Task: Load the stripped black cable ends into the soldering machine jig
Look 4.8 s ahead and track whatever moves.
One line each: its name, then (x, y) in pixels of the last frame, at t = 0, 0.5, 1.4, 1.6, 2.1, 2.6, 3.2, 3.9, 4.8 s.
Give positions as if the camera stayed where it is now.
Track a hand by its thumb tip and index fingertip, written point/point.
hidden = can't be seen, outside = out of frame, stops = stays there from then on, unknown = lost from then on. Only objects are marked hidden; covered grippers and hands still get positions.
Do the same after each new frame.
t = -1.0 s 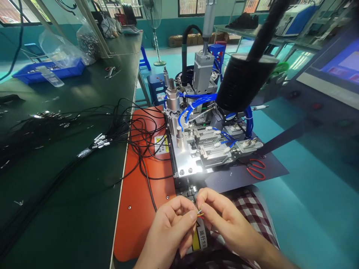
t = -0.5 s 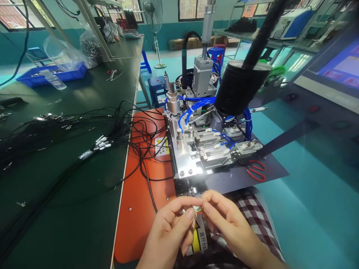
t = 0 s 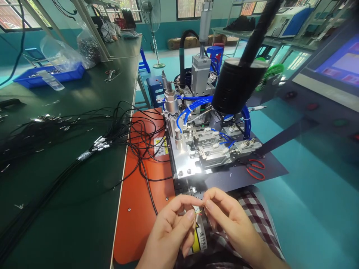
left hand: (197, 209)/(201, 208) (198, 207)/(197, 206) (199, 210)/(195, 218) (194, 207)/(192, 215) (191, 204)/(189, 214) (193, 208)/(191, 216) (193, 203)/(192, 209) (195, 203)/(191, 209) (199, 210)/(193, 209)
right hand: (203, 199)/(205, 210) (202, 208)/(202, 213) (199, 207)/(200, 218) (197, 209)/(199, 219) (194, 213)/(197, 222) (192, 206)/(196, 215) (193, 202)/(197, 212) (195, 201)/(198, 212) (195, 204)/(199, 218)

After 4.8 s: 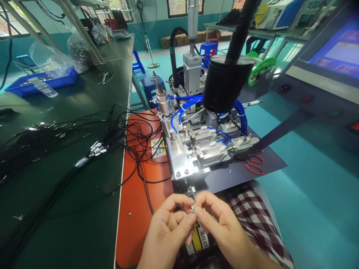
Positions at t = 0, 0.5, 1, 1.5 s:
black cable with stripped colored wires: (194, 211) (190, 213) (190, 218) (193, 215)
left hand: (197, 211)/(192, 210) (190, 204)/(186, 211) (193, 211)/(192, 210) (200, 216)/(194, 214)
right hand: (194, 205)/(198, 218) (194, 205)/(198, 219) (196, 213)/(197, 226) (200, 210)/(199, 222)

